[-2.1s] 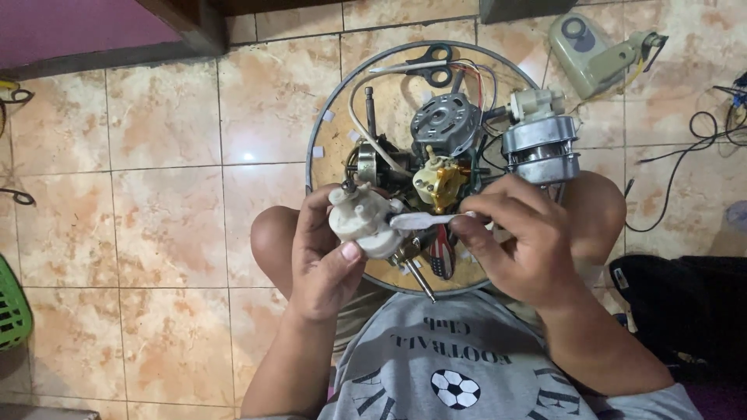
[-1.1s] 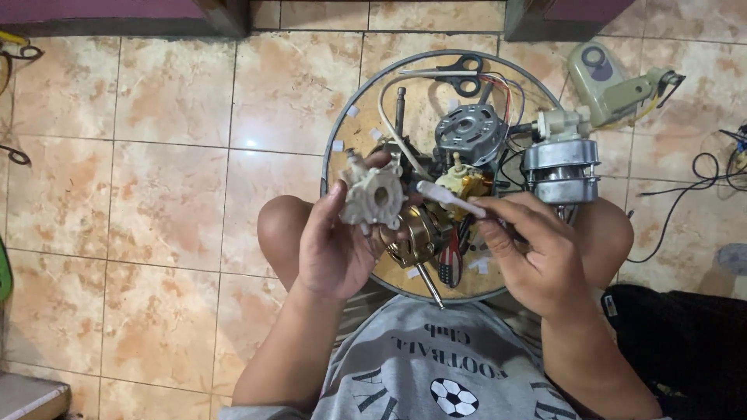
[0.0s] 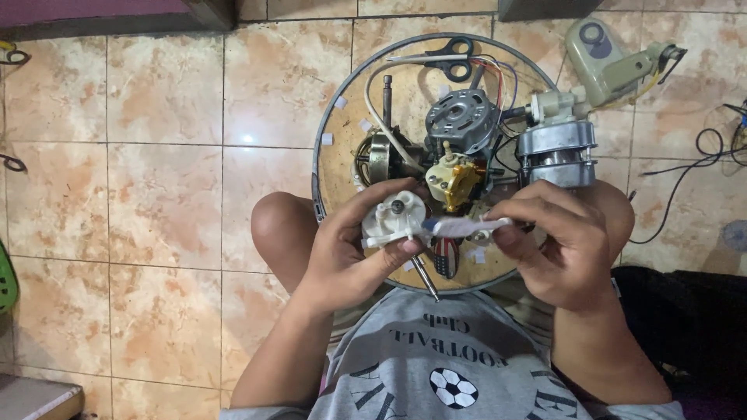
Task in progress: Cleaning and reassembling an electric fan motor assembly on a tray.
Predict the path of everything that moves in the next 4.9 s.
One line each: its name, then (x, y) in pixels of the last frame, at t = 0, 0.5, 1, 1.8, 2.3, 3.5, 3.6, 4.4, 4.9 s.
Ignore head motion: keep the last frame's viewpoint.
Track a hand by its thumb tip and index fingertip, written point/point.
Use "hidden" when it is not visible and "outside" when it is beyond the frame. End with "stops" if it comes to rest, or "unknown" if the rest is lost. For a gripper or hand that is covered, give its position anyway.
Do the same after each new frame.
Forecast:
white plastic gearbox: (394, 222) (402, 230) (404, 239) (408, 228) (404, 230) (414, 244) (416, 249) (428, 205) (401, 194)
white and lilac toothbrush: (490, 224) (482, 214) (484, 223) (523, 208) (495, 204) (478, 230) (466, 222) (489, 245) (506, 200)
left hand: (426, 248)/(411, 181) (422, 262)/(421, 197) (424, 272)/(425, 202) (391, 238)/(412, 195) (394, 246)/(401, 199) (410, 232)/(417, 221) (418, 233)/(420, 218) (428, 238)/(412, 172) (385, 216)/(387, 163)
right hand: (493, 222)/(485, 220) (483, 217)/(492, 197) (481, 218)/(492, 205) (525, 211)/(521, 197) (493, 209)/(512, 187) (435, 275)/(424, 205) (437, 293)/(426, 212) (421, 256)/(444, 192) (499, 218)/(484, 181)

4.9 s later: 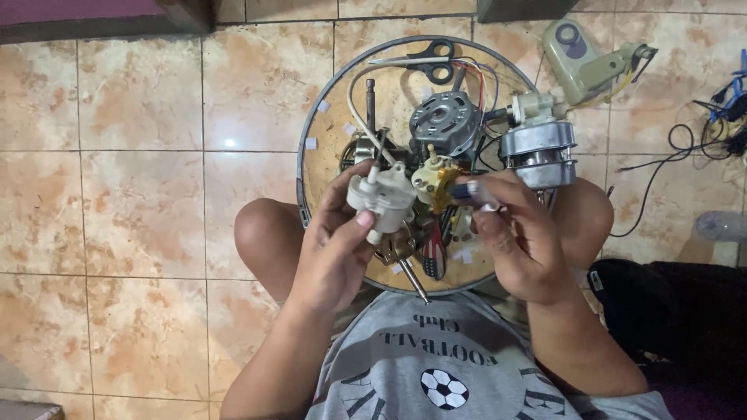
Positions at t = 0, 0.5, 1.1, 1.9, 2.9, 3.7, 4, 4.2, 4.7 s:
white plastic gearbox: (382, 199) (378, 204) (365, 204) (346, 213) (327, 104) (347, 133) stops
white and lilac toothbrush: (487, 202) (467, 203) (443, 200) (483, 201) (522, 249) (522, 220) (510, 217) (503, 222) (477, 190)
left hand: (367, 222)/(368, 167) (390, 247)/(368, 171) (384, 237)/(354, 171) (358, 249)/(320, 179) (341, 110)/(316, 96) (294, 184)/(296, 165) (311, 194)/(312, 169) (320, 141)/(321, 116) (357, 140)/(356, 120)
right hand: (480, 221)/(465, 184) (470, 222)/(455, 181) (459, 214)/(453, 190) (482, 213)/(491, 190) (502, 262)/(506, 242) (506, 272)/(526, 231) (493, 265)/(511, 218) (483, 262)/(503, 217) (424, 221)/(465, 164)

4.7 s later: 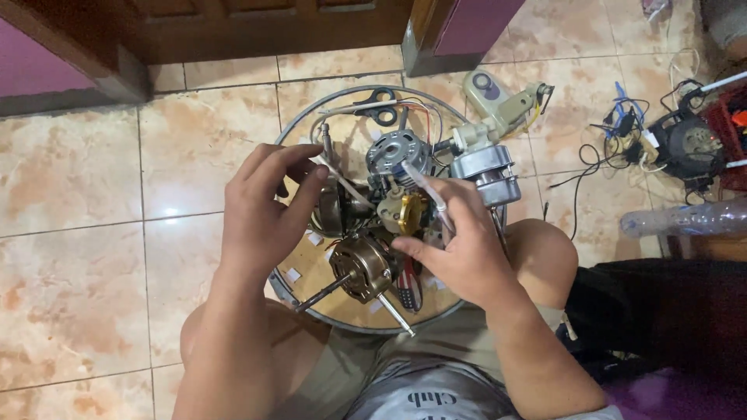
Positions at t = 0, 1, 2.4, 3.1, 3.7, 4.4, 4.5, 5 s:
white and lilac toothbrush: (438, 201) (391, 141) (421, 99) (412, 174) (396, 226) (382, 242) (400, 217) (399, 239)
gray metal motor end cover: (397, 157) (398, 159) (389, 155) (354, 177) (329, 196) (336, 187) (339, 193) (339, 199)
left hand: (322, 166)/(320, 146) (302, 143)/(302, 130) (360, 195)/(359, 145) (295, 144)/(357, 104) (276, 164)/(333, 133) (303, 202)/(329, 125) (309, 203)/(338, 130) (308, 213)/(341, 134)
right hand: (394, 239)/(423, 179) (413, 188)/(396, 142) (453, 100)/(432, 165) (425, 188)/(434, 175) (422, 243)/(424, 237) (410, 261)/(405, 240) (426, 233)/(433, 231) (434, 274)/(424, 259)

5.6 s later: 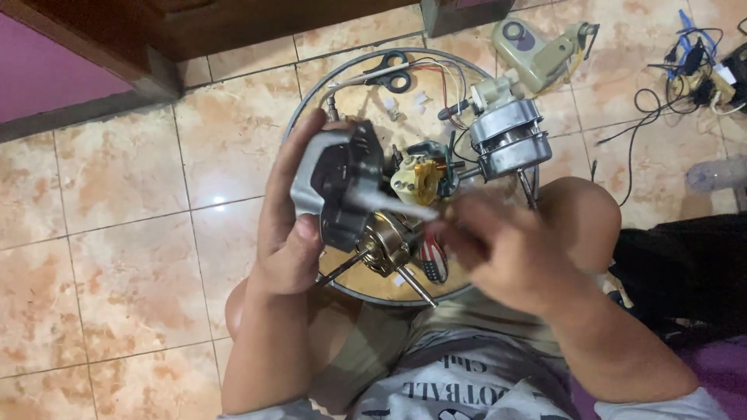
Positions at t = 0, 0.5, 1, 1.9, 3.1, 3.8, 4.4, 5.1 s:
white and lilac toothbrush: (418, 211) (414, 204) (364, 213) (358, 76) (414, 136) (439, 135) stops
gray metal motor end cover: (338, 184) (359, 194) (334, 182) (378, 96) (385, 115) stops
brass fan motor with shaft: (386, 243) (386, 243) (386, 243) (386, 243) (386, 243) (386, 243) (386, 239) (384, 260)
left hand: (319, 220)/(322, 118) (319, 226)/(340, 134) (340, 278)/(289, 137) (210, 159)/(206, 149) (232, 151)/(226, 147) (259, 171)/(252, 141) (363, 272)/(357, 249) (366, 281)/(356, 272)
right hand: (440, 228)/(448, 233) (445, 224)/(448, 209) (366, 254)/(374, 218) (389, 114)/(388, 108) (445, 136)/(433, 125) (475, 219)/(479, 211) (412, 288)/(407, 267) (420, 298)/(400, 291)

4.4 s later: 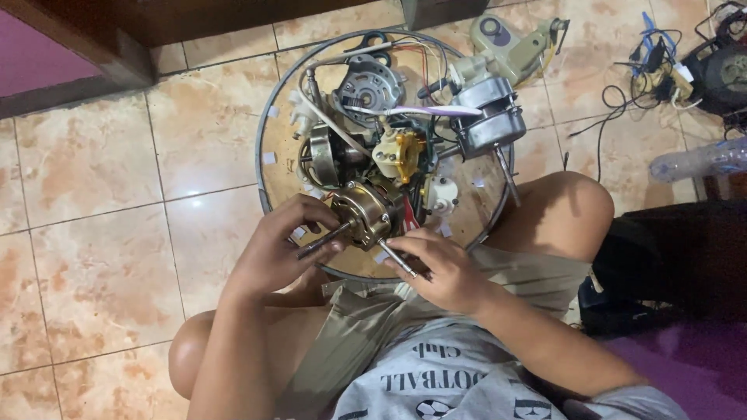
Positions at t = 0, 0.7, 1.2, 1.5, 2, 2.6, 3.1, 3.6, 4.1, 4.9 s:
brass fan motor with shaft: (366, 213) (364, 231) (355, 242) (348, 247) (344, 245) (321, 238) (308, 239) (303, 237) (291, 231) (305, 218)
slotted steel stator core: hidden hidden (382, 206) (382, 206) (382, 206) (382, 206) (370, 210) (372, 226) stops
left hand: (343, 246)/(337, 223) (345, 252)/(336, 242) (336, 244)/(330, 236) (331, 242)/(326, 234) (323, 248)/(320, 239) (302, 235)/(296, 227) (292, 230)/(286, 226) (282, 226)/(275, 220) (257, 208)/(257, 206) (254, 184)/(256, 183)
right hand: (392, 262)/(387, 240) (399, 267)/(379, 259) (383, 267)/(379, 257) (370, 277)/(369, 270) (365, 279)/(365, 267) (379, 234)/(386, 235) (366, 240)/(378, 238) (372, 238)/(383, 224) (378, 243)/(385, 232) (378, 245)/(383, 236)

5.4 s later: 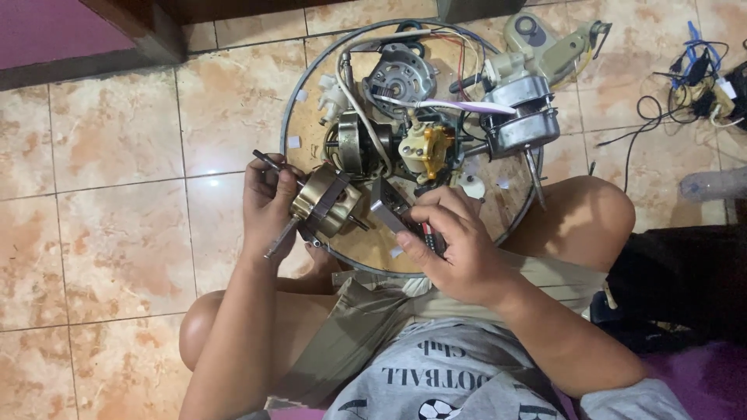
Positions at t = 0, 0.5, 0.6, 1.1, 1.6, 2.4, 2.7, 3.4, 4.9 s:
slotted steel stator core: (397, 212) (398, 213) (398, 213) (393, 217) (394, 211) (368, 201) (363, 201) (363, 209) (355, 233)
cream and yellow gearbox: (425, 148) (425, 148) (425, 148) (425, 148) (425, 148) (435, 157) (455, 129) (407, 67) hidden
left hand: (287, 170)/(280, 161) (309, 177)/(299, 169) (307, 176)/(294, 166) (310, 175)/(300, 175) (279, 167)/(273, 172) (363, 200)/(361, 187) (358, 197)/(356, 183) (356, 210)/(354, 185) (341, 234)/(353, 215)
right hand: (400, 236)/(404, 226) (403, 240)/(406, 227) (404, 240)/(408, 228) (397, 245)/(404, 229) (392, 239)/(403, 224) (431, 185)/(433, 136) (469, 158)/(478, 100) (425, 71)/(404, 30) (374, 117)/(364, 92)

